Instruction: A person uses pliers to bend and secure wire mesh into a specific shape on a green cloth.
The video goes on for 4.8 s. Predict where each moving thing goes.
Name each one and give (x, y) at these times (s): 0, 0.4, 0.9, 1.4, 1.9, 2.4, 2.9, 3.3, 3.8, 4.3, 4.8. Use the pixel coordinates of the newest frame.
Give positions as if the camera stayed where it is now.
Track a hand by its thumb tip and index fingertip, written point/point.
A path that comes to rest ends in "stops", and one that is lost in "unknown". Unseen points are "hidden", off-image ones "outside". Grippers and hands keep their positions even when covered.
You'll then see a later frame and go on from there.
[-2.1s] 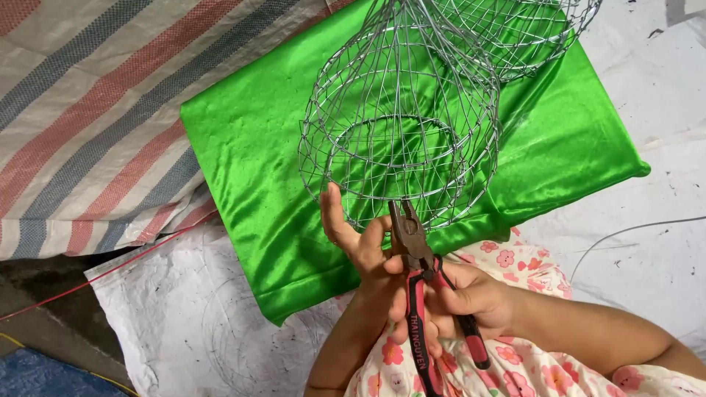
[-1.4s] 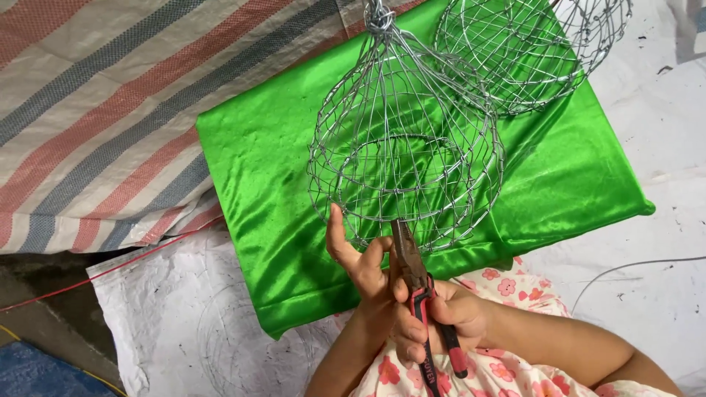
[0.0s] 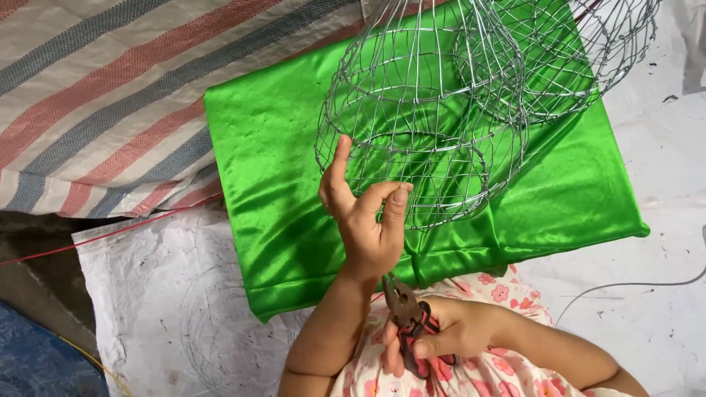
teardrop-shaped wire mesh basket: (421, 108) (408, 113) (420, 112) (428, 112) (407, 102) (402, 100) (405, 101) (404, 106) (398, 102) (383, 95) (384, 97)
red and black pliers: (414, 325) (435, 288) (427, 287) (426, 282) (429, 278) (428, 279) (432, 269) (430, 263) (429, 257) (446, 263) (423, 259)
left hand: (408, 191)/(410, 186) (406, 218)/(391, 172) (406, 214)/(402, 199) (418, 216)/(400, 211) (391, 205)/(376, 198) (394, 202)/(371, 203) (399, 205)/(377, 204) (408, 209)/(387, 205) (407, 207)/(384, 205) (384, 199)/(361, 198) (388, 201)/(364, 200)
right hand: (416, 354)/(395, 347) (429, 317)/(409, 300) (419, 311)/(401, 297) (422, 306)/(402, 286) (426, 300)/(406, 280) (432, 308)/(403, 285) (427, 288)/(408, 274) (417, 283)/(406, 271) (415, 276)/(406, 262) (446, 288)/(419, 266) (419, 279)/(397, 261)

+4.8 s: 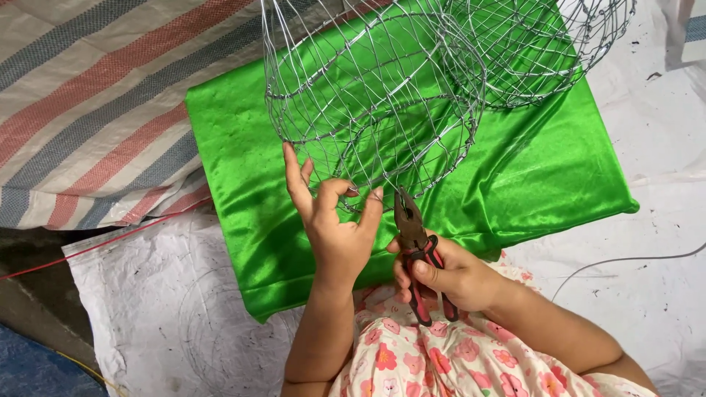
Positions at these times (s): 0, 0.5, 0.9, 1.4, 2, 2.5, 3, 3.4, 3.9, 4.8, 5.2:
teardrop-shaped wire mesh basket: (368, 86) (359, 89) (353, 83) (359, 83) (367, 83) (352, 81) (353, 85) (353, 86) (356, 87) (345, 86) (336, 90)
red and black pliers: (417, 247) (416, 238) (420, 238) (415, 246) (418, 237) (421, 242) (419, 239) (425, 235) (436, 231) (436, 240) (433, 245)
left hand: (378, 192)/(354, 192) (383, 201)/(361, 200) (386, 200)/(358, 192) (380, 207)/(358, 193) (390, 203)/(368, 190) (385, 196)/(352, 185) (379, 198)/(348, 186) (384, 198)/(355, 185) (386, 199)/(362, 187) (379, 194)/(344, 182) (380, 203)/(335, 187)
right hand: (414, 267)/(391, 252) (406, 258)/(399, 240) (417, 262)/(400, 240) (418, 270)/(388, 247) (409, 256)/(400, 248) (421, 266)/(395, 244) (420, 257)/(402, 244) (419, 253)/(406, 242) (432, 247)/(420, 235) (438, 263)/(410, 242) (434, 264)/(407, 246)

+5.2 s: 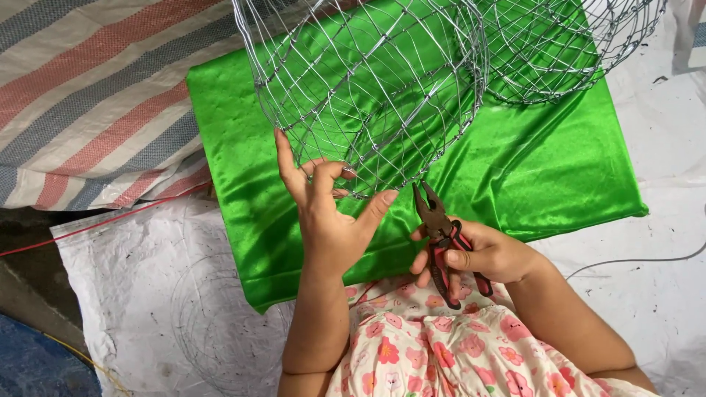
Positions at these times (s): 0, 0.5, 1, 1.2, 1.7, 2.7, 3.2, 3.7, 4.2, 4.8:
teardrop-shaped wire mesh basket: (359, 68) (357, 69) (359, 65) (360, 64) (374, 72) (400, 69) (407, 76) (414, 81) (412, 70) (409, 70)
red and black pliers: (445, 237) (438, 238) (431, 247) (420, 254) (421, 249) (447, 254) (434, 231) (438, 230) (435, 223) (431, 221)
left hand: (396, 191)/(351, 172) (394, 173)/(341, 178) (392, 171)/(342, 174) (388, 170)/(338, 167) (378, 180)/(343, 181) (388, 173)/(378, 147) (400, 181)/(387, 158) (400, 183)/(393, 164) (413, 181)/(407, 163) (410, 177)/(408, 161)
right hand: (445, 256)/(417, 237) (439, 258)/(412, 238) (441, 272)/(407, 257) (429, 280)/(398, 266) (429, 270)/(397, 260) (444, 278)/(416, 253) (434, 252)/(412, 237) (437, 251)/(418, 239) (420, 245)/(407, 239) (419, 228)/(411, 226)

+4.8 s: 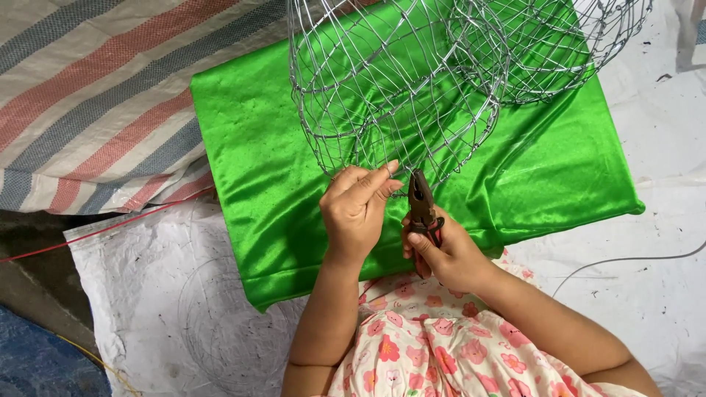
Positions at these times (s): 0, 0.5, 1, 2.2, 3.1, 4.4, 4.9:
teardrop-shaped wire mesh basket: (395, 75) (354, 60) (314, 77) (276, 90) (316, 124) (310, 106) (313, 122)
red and black pliers: (424, 223) (435, 233) (416, 230) (431, 235) (460, 197) (395, 243) (407, 258)
left hand: (400, 178)/(397, 163) (373, 161)/(369, 141) (346, 163)/(347, 133) (289, 185)/(296, 202) (286, 251)/(288, 227) (358, 197)/(323, 178) (337, 200)/(317, 203)
right hand: (412, 229)/(404, 228) (425, 253)/(412, 241) (411, 249)/(389, 231) (428, 254)/(412, 232) (441, 213)/(429, 177) (394, 261)/(371, 241) (420, 270)/(392, 264)

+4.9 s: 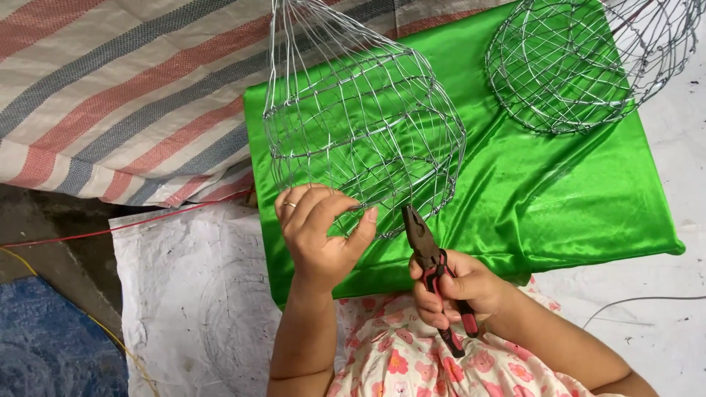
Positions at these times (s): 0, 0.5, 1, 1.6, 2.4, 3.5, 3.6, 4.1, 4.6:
teardrop-shaped wire mesh basket: (360, 132) (350, 128) (358, 134) (356, 135) (350, 122) (305, 118) (304, 119) (303, 120) (308, 125)
red and black pliers: (434, 270) (445, 282) (433, 263) (433, 262) (434, 263) (460, 222) (456, 224) (427, 235) (424, 240)
left hand: (373, 206)/(356, 206) (352, 205)/(339, 206) (366, 217)/(343, 222) (370, 218)/(343, 225) (362, 197)/(337, 204) (312, 180)/(292, 191) (312, 180)/(293, 190) (318, 180)/(299, 190) (316, 189)/(299, 200)
right hand: (446, 282)/(418, 275) (460, 307)/(420, 289) (446, 281)/(408, 268) (433, 280)/(406, 262) (438, 287)/(409, 267) (453, 244)/(455, 213) (450, 243)/(452, 212) (434, 253)/(428, 226) (430, 252)/(424, 227)

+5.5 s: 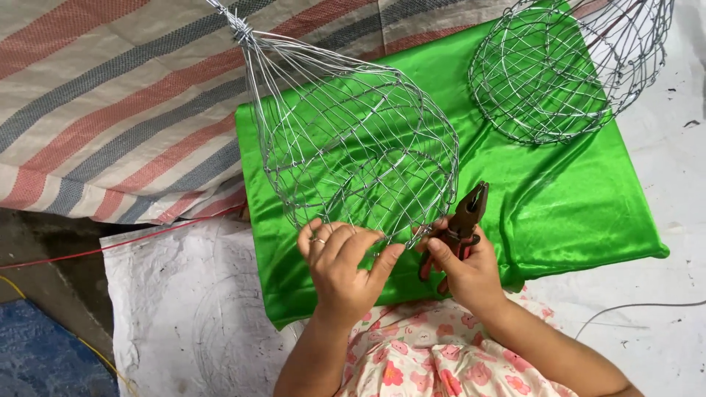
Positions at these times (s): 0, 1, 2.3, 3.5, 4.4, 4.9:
teardrop-shaped wire mesh basket: (353, 146) (346, 156) (346, 163) (341, 173) (352, 180) (354, 182)
red and black pliers: (458, 235) (448, 247) (411, 286) (452, 236) (501, 226) (501, 226)
left hand: (406, 244)/(383, 238) (350, 246)/(329, 227) (410, 244)/(378, 243) (371, 239)/(370, 231) (383, 250)/(397, 241) (393, 252)/(406, 249)
right hand: (433, 240)/(438, 226) (422, 252)/(422, 225) (415, 295)/(391, 268) (452, 242)/(446, 228) (424, 242)/(414, 248) (435, 239)/(424, 248)

